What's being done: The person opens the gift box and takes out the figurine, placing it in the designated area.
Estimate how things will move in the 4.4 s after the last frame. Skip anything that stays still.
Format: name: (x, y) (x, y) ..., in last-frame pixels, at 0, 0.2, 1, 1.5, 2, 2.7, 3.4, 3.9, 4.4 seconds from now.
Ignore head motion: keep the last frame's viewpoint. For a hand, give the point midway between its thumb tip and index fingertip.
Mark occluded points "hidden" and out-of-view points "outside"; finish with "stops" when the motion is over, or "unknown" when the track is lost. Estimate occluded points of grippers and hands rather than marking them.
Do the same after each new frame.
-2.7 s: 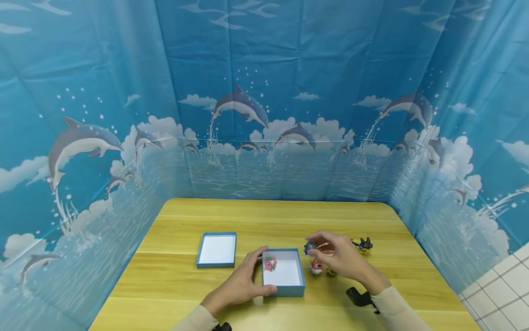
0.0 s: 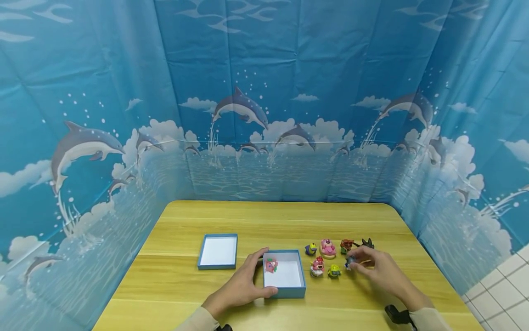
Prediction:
right hand: (356, 262) (356, 264) (356, 268) (355, 267) (355, 266) (356, 261) (350, 256) (337, 250) (323, 250)

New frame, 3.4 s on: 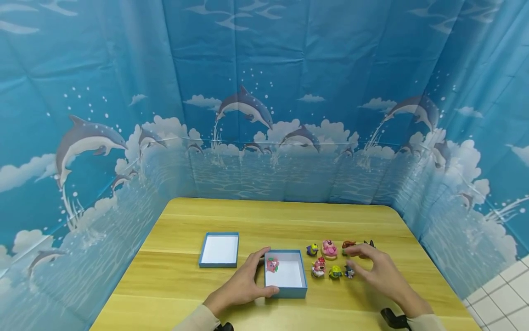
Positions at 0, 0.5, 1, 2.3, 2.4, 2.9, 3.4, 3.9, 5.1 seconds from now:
small pink and green figurine: (273, 265) (273, 265) (273, 265) (273, 265) (273, 265) (273, 265) (273, 267) (274, 273) (275, 277)
right hand: (352, 257) (339, 252) (325, 251) (289, 261) (287, 261) (281, 267) (281, 270) (282, 272) (282, 279)

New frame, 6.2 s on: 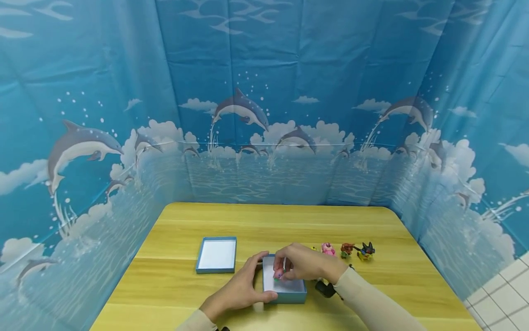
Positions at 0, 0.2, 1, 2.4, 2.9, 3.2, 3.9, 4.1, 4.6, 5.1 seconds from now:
small pink and green figurine: (279, 274) (279, 274) (282, 271) (293, 263) (299, 261) (304, 259) (313, 255) (316, 254) (322, 254) (328, 253)
right hand: (287, 277) (287, 276) (288, 273) (300, 264) (307, 261) (310, 260) (321, 256) (323, 256) (328, 254) (334, 252)

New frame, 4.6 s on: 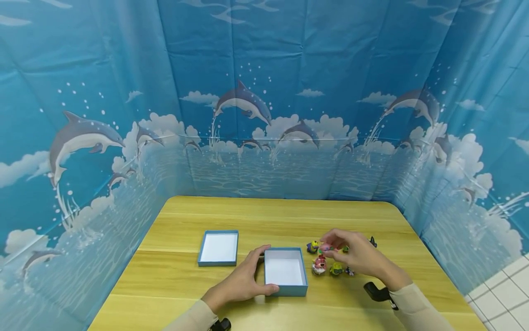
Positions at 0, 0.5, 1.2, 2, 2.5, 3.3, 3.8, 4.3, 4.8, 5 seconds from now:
small pink and green figurine: (325, 248) (330, 247) (340, 246) (354, 247) (363, 250) (372, 258) (373, 263) stops
right hand: (330, 248) (337, 247) (347, 246) (360, 248) (368, 250) (377, 259) (378, 264) stops

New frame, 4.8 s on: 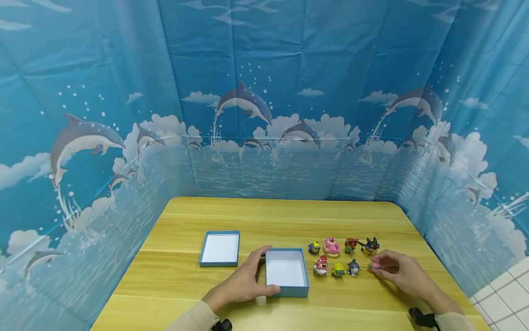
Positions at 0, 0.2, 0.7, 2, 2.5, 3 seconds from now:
right hand: (379, 268) (380, 268) (379, 267) (380, 266) (385, 259) (377, 252)

